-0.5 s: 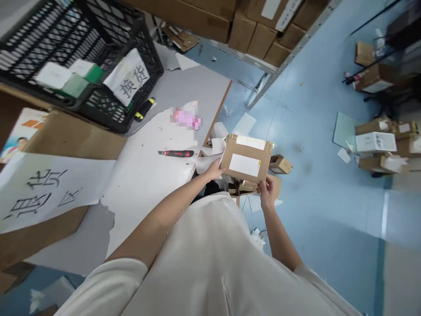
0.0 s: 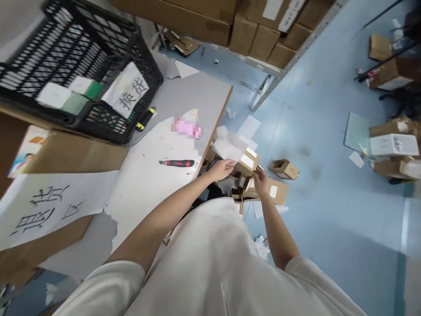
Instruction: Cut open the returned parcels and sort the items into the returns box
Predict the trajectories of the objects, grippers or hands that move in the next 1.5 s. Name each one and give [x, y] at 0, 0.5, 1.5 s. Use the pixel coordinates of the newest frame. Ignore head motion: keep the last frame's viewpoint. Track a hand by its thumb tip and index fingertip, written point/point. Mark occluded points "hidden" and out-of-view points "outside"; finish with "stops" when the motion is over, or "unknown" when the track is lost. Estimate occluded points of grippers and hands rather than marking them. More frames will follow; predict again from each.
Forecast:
flat brown cardboard box with white label: [246, 162] [227, 158] hidden
left hand: [234, 170]/[235, 163] [151, 195]/[150, 194] outside
right hand: [254, 174]/[255, 168] [186, 170]/[180, 163] outside

